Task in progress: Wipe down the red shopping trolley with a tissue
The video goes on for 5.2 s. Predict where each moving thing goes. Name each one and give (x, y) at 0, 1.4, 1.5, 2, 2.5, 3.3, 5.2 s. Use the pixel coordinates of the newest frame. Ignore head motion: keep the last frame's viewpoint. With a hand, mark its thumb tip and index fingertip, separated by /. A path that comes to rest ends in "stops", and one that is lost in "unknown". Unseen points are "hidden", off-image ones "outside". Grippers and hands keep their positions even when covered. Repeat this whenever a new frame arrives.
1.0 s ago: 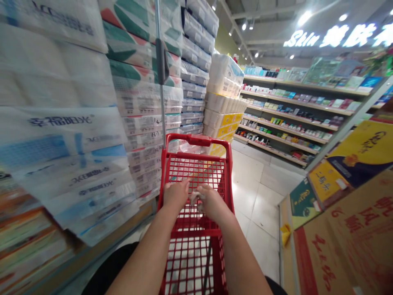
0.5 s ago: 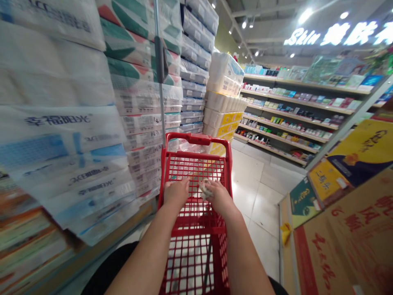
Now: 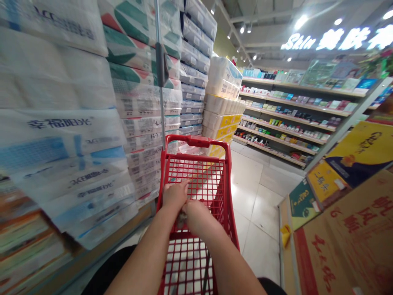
crumpled white tissue: hidden (211, 187) (202, 192) (193, 190) (197, 192) (203, 187) hidden

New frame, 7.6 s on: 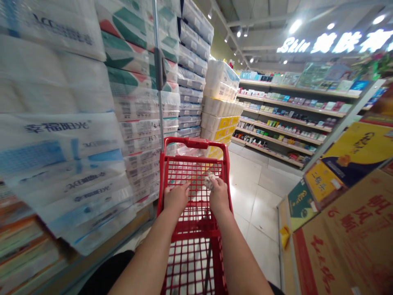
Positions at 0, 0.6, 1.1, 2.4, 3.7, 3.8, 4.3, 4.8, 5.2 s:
crumpled white tissue: (209, 180) (199, 182) (207, 181) (202, 188) (197, 191) (196, 192) (200, 186) (196, 191) (196, 190)
left hand: (188, 189)/(190, 184) (188, 188)/(190, 184) (189, 189)/(191, 184) (189, 189)/(191, 185) (189, 189)/(192, 185) (189, 189)/(192, 186) (191, 188)/(192, 186) (198, 189)/(192, 189) (199, 189)/(193, 190)
right hand: (213, 194)/(204, 181) (207, 193)/(197, 182) (207, 194)/(202, 181) (208, 193)/(201, 184) (204, 198)/(194, 190) (203, 200)/(192, 191) (205, 197)/(197, 183) (205, 194)/(204, 176) (203, 195)/(201, 185)

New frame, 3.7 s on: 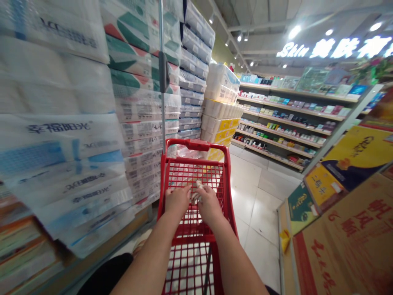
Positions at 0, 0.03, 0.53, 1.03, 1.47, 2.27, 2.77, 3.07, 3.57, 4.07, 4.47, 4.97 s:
crumpled white tissue: (197, 192) (196, 194) (200, 187) (196, 192) (196, 191) (191, 172) (198, 181) (188, 176) (197, 181) (187, 176) (188, 177) (192, 180)
left hand: (190, 190)/(192, 187) (190, 190)/(192, 187) (191, 190)/(192, 187) (199, 190)/(192, 190) (199, 191)/(193, 191) (191, 188)/(195, 173) (195, 189)/(203, 179) (187, 185)/(193, 174) (195, 190)/(203, 180) (188, 187)/(195, 178) (192, 188)/(197, 179) (195, 190)/(201, 182)
right hand: (204, 200)/(195, 191) (203, 201)/(192, 192) (205, 199)/(197, 185) (205, 195)/(205, 177) (203, 196)/(201, 186) (210, 204)/(204, 186) (212, 204)/(207, 187) (209, 204)/(206, 187) (208, 203)/(206, 186) (208, 204)/(206, 186) (204, 197)/(204, 185) (205, 200)/(203, 186)

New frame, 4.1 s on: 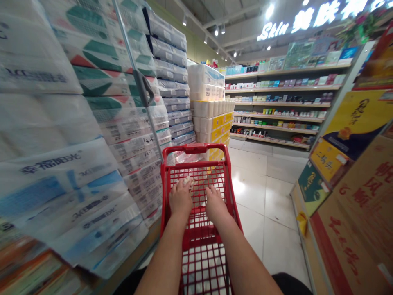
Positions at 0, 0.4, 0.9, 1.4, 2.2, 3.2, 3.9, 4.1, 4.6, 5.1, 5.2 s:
crumpled white tissue: (186, 182) (187, 182) (192, 184) (193, 186) (191, 187) (180, 186) (187, 193) (182, 200) (195, 196) (194, 191) (194, 190)
red shopping trolley: (199, 224) (199, 224) (199, 224) (199, 224) (199, 224) (199, 224) (199, 224) (202, 230) (207, 224) (210, 216) (210, 216)
left hand: (189, 192)/(194, 182) (193, 193)/(197, 183) (196, 194)/(201, 184) (193, 194)/(199, 184) (195, 193)/(199, 183) (185, 193)/(188, 180) (187, 204)/(194, 191) (188, 208)/(193, 196) (198, 205)/(202, 194) (198, 198)/(203, 190) (198, 199)/(202, 188)
right hand: (211, 205)/(207, 188) (206, 199)/(205, 187) (208, 201)/(204, 188) (207, 201)/(203, 188) (206, 200)/(204, 188) (204, 199)/(203, 187) (205, 198)/(203, 188) (206, 198)/(204, 189) (211, 196)/(209, 187) (215, 192)/(214, 183) (215, 191)/(214, 183)

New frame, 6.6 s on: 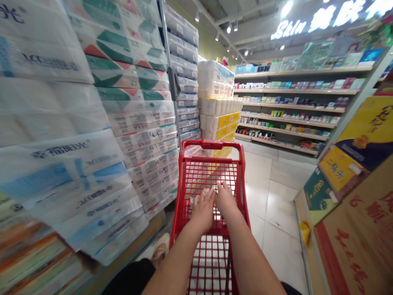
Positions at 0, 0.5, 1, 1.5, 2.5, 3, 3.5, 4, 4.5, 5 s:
crumpled white tissue: (200, 197) (198, 195) (196, 197) (208, 198) (201, 204) (208, 210) (208, 202) (197, 193) (208, 192) (213, 191)
left hand: (206, 211)/(215, 192) (203, 203)/(207, 187) (203, 212)/(205, 193) (204, 203)/(210, 195) (202, 206)/(203, 204) (207, 205)/(210, 206) (203, 201)/(207, 199) (199, 199)/(201, 193) (204, 203)/(210, 190) (201, 202)/(210, 187)

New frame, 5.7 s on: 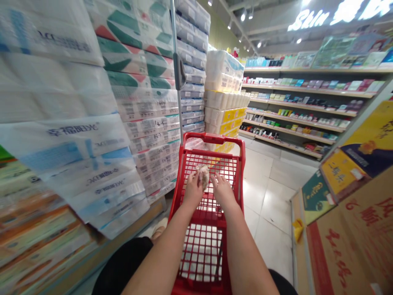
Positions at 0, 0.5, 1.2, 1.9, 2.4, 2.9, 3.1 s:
crumpled white tissue: (203, 176) (202, 181) (199, 189) (175, 236) (187, 225) (181, 232) (193, 222)
red shopping trolley: (208, 209) (207, 216) (197, 231) (194, 246) (195, 243) (201, 232) (202, 231)
left hand: (201, 183)/(203, 172) (192, 193)/(197, 185) (187, 200)/(192, 198) (182, 202)/(187, 202) (183, 199)/(187, 198) (187, 193)/(189, 193) (188, 192)/(189, 192)

